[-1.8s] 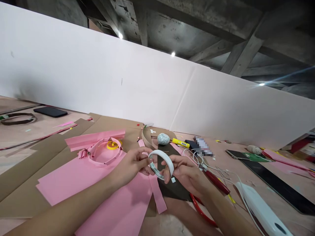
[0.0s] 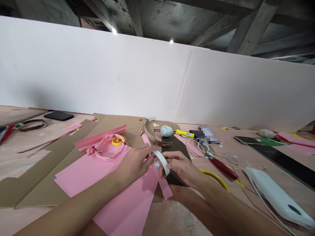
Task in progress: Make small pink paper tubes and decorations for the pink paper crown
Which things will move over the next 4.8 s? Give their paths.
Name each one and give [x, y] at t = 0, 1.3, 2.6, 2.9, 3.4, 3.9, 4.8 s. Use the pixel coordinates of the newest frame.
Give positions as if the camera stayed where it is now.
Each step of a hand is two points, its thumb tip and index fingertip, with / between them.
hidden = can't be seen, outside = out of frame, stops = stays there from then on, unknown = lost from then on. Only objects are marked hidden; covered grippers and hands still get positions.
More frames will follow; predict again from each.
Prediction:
white tape roll: [160, 163] [162, 159] [161, 163] [161, 164] [161, 165] [162, 154] [165, 155]
left hand: [154, 155]/[161, 153] [159, 153]/[157, 162] [159, 160]/[158, 164] [158, 161]/[157, 164] [158, 162]/[158, 163] [159, 158]/[160, 154] [162, 160]/[162, 165]
right hand: [168, 168]/[157, 163] [175, 165]/[163, 161] [171, 175]/[162, 171] [175, 180]/[162, 174] [174, 184]/[159, 174] [165, 165]/[159, 165] [165, 162]/[166, 172]

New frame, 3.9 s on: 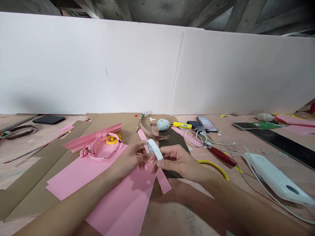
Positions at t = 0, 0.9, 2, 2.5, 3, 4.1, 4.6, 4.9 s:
white tape roll: [155, 151] [159, 151] [176, 141] [178, 146] stops
small white tape piece: hidden hidden [159, 156] [160, 154] [167, 177] [171, 195] stops
left hand: [152, 155]/[154, 150] [155, 157]/[156, 162] [160, 154]/[159, 160] [160, 152]/[160, 160] [158, 163]/[160, 163] [162, 185]/[167, 171] [164, 187]/[169, 169] [165, 187]/[169, 169]
right hand: [157, 163]/[151, 164] [159, 159]/[160, 168] [172, 141]/[172, 143] [162, 153]/[162, 159] [169, 180]/[173, 182] [174, 188]/[171, 199] [173, 189]/[173, 200] unknown

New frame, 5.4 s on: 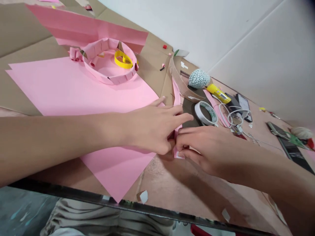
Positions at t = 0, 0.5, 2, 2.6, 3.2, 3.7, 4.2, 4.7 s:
left hand: [175, 144]/[189, 129] [174, 141]/[188, 128] [175, 134]/[179, 130] [183, 133]/[182, 131] [179, 141]/[183, 129] [181, 142]/[185, 129] [182, 144]/[187, 131] [175, 126]/[187, 126]
right hand: [184, 149]/[181, 156] [185, 146]/[181, 149] [182, 176]/[170, 163] [189, 169]/[187, 172] [186, 172]/[175, 163] [191, 164]/[184, 165] [190, 154]/[188, 151] [196, 146]/[188, 139]

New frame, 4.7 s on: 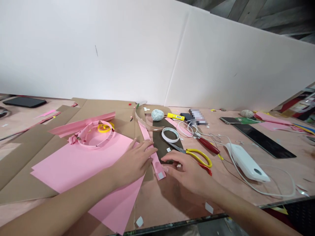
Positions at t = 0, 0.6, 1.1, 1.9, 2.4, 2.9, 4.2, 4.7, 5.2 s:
narrow pink paper strip: [151, 147] [148, 150] [147, 146] [178, 129] [176, 139] [176, 139] [162, 137] [164, 138] [157, 139]
small white tape piece: [160, 175] [160, 175] [158, 174] [161, 143] [157, 154] [159, 155] [160, 152] hidden hidden
left hand: [150, 159]/[159, 155] [150, 158]/[152, 162] [150, 149]/[154, 147] [150, 150]/[157, 148] [154, 148]/[154, 151] [154, 153]/[159, 151] [158, 150]/[159, 156] [158, 154]/[162, 156] [159, 158]/[164, 161]
right hand: [165, 167]/[160, 164] [160, 165]/[160, 172] [157, 169]/[157, 172] [166, 142]/[165, 151] [161, 151]/[158, 158] [160, 153]/[160, 162] [165, 146]/[168, 152] [165, 154]/[161, 156] [163, 153]/[162, 158]

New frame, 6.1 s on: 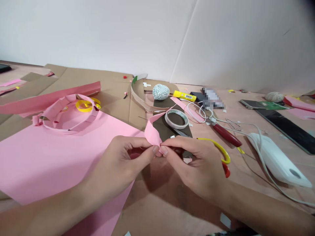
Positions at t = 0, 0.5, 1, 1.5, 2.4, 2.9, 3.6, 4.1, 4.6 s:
narrow pink paper strip: [151, 127] [151, 128] [150, 129] [150, 128] [150, 128] [150, 129] [148, 125] [153, 126] [159, 124]
left hand: [160, 150]/[165, 157] [157, 149]/[161, 163] [157, 149]/[165, 156] [155, 150]/[160, 165] [156, 150]/[163, 161] [157, 149]/[166, 155] [155, 146]/[163, 155] [153, 142]/[152, 160] [152, 139]/[148, 149]
right hand: [165, 150]/[160, 155] [166, 150]/[160, 155] [165, 149]/[159, 154] [165, 150]/[159, 154] [166, 150]/[159, 156] [164, 149]/[158, 154] [161, 145]/[161, 146] [161, 152]/[156, 157] [159, 151]/[161, 159]

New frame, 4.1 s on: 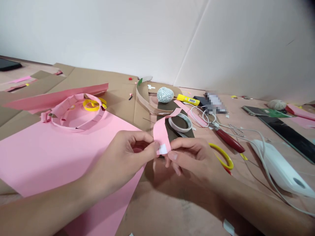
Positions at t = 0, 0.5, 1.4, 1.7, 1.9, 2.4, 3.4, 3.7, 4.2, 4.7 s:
narrow pink paper strip: [160, 128] [166, 126] [171, 125] [175, 129] stops
left hand: [160, 143]/[158, 161] [158, 141]/[154, 150] [160, 153]/[164, 159] [160, 153]/[165, 160] [160, 153]/[165, 158] [159, 154]/[164, 161] [161, 152]/[167, 162] [162, 152]/[168, 162] [161, 152]/[168, 162] [164, 153]/[167, 159]
right hand: [167, 153]/[162, 158] [165, 153]/[167, 161] [167, 157]/[166, 166] [167, 156]/[167, 165] [167, 157]/[168, 166] [168, 157]/[167, 165] [167, 157]/[170, 170] stops

